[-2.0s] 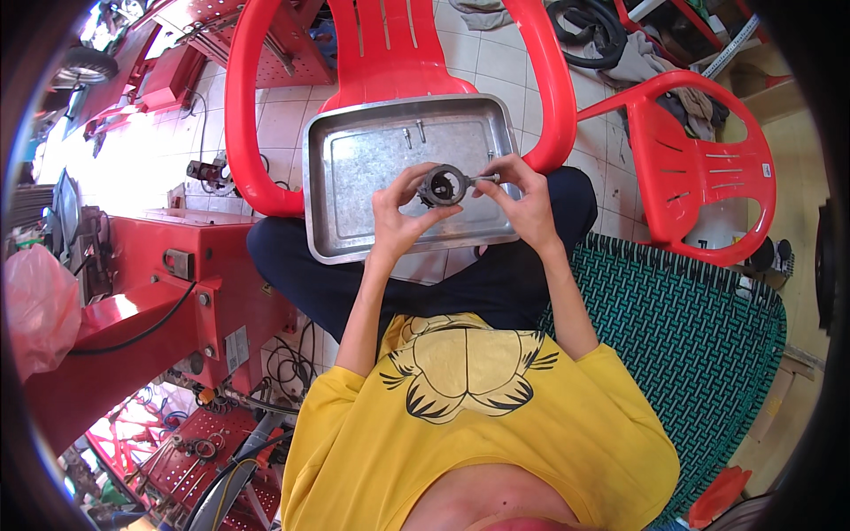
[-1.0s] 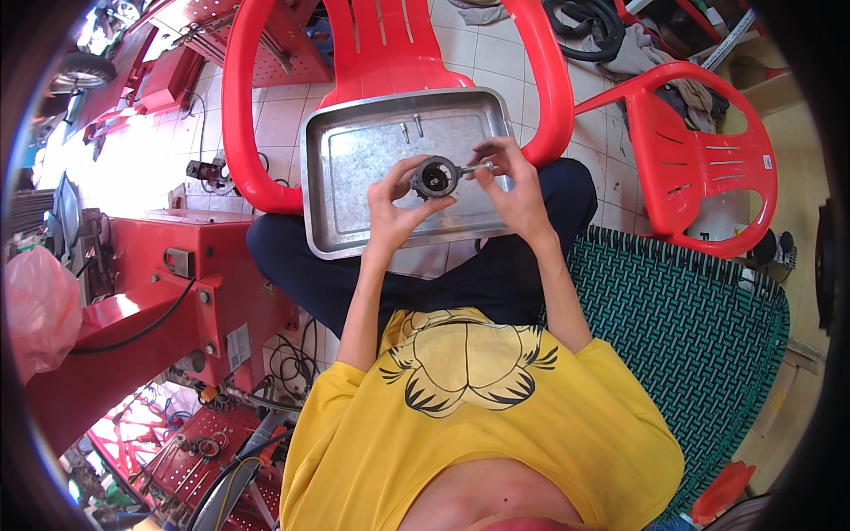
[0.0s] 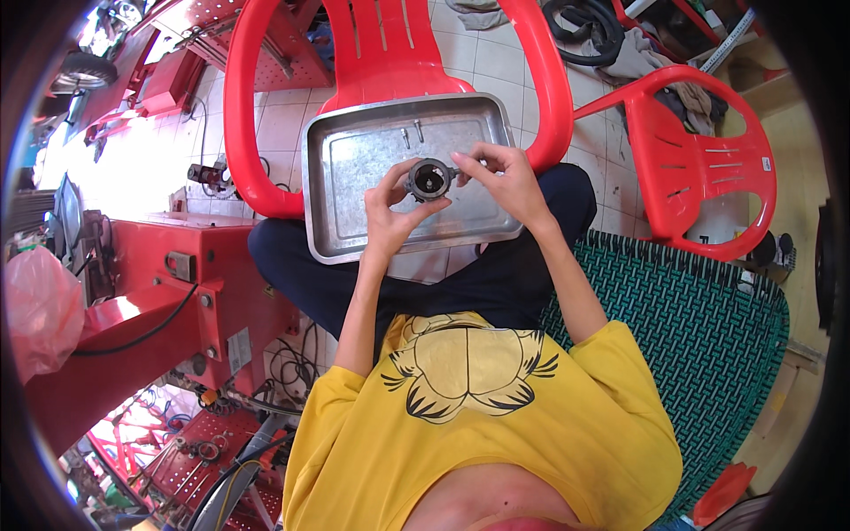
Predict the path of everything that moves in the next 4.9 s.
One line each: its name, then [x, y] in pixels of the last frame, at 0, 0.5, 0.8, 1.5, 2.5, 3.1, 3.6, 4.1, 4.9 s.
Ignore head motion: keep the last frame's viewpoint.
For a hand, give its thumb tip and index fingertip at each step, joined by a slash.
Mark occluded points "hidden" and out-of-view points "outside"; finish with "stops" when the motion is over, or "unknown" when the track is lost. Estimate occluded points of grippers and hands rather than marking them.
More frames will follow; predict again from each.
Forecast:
cylindrical metal assembly with rods: [429, 181] [435, 183] [442, 187] [441, 190] [440, 192] [438, 192] [418, 185] [417, 186] [398, 175]
slim metal hex key tool: [475, 166] [478, 174] [483, 177] [484, 182] [487, 183] [483, 182] [488, 173] [473, 194] [470, 192]
small steel bolt: hidden hidden hidden hidden [466, 186] [464, 186] [472, 175] [462, 195] [454, 169]
left hand: [443, 202]/[422, 164] [448, 205]/[428, 164] [451, 209]/[434, 166] [452, 213]/[436, 171] [452, 215]/[435, 173] [452, 214]/[435, 173] [438, 206]/[417, 167] [436, 206]/[414, 166] [388, 184]/[382, 148]
right hand: [455, 165]/[460, 171] [468, 181]/[475, 173] [470, 174]/[473, 180] [474, 192]/[478, 185] [479, 189]/[484, 177] [471, 188]/[475, 182] [475, 180]/[480, 170] [462, 204]/[468, 191] [446, 197]/[442, 186]

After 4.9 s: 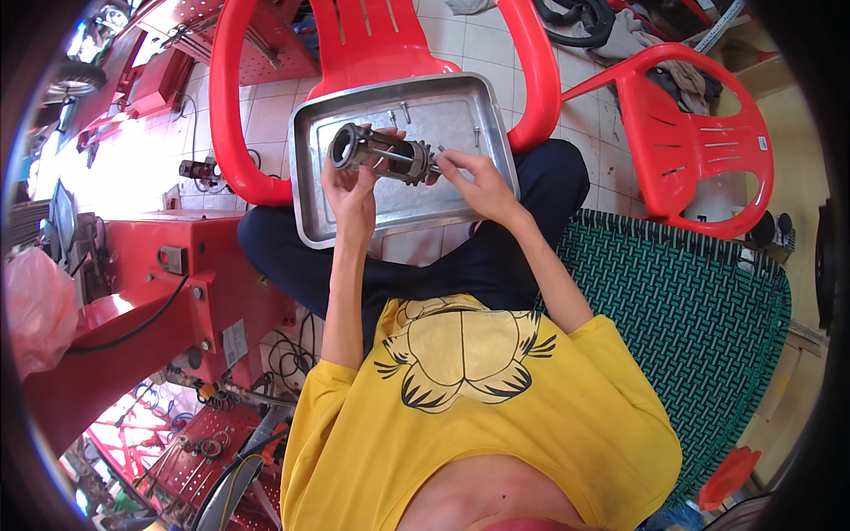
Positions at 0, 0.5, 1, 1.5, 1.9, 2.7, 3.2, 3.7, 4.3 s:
cylindrical metal assembly with rods: [382, 154] [379, 154] [379, 153] [383, 152] [385, 154] [397, 175] [389, 177] [389, 174] [402, 181]
slim metal hex key tool: [458, 171] [455, 169] [454, 166] [450, 172] [448, 177] [449, 163] [443, 164] [443, 161] [452, 168]
small steel bolt: [441, 149] [399, 113] stops
left hand: [372, 163]/[366, 128] [347, 163]/[357, 123] [344, 157]/[363, 122] [350, 154]/[369, 123] [366, 159]/[373, 126] [401, 196]/[379, 164] [390, 195]/[372, 168] [386, 192]/[373, 163] [395, 199]/[388, 168]
right hand: [434, 176]/[430, 166] [439, 166]/[435, 159] [432, 170]/[429, 163] [431, 173]/[429, 171] [433, 179]/[434, 164] [444, 166]/[446, 158] [434, 168]/[436, 161] [432, 166]/[435, 157] [442, 174]/[442, 166]

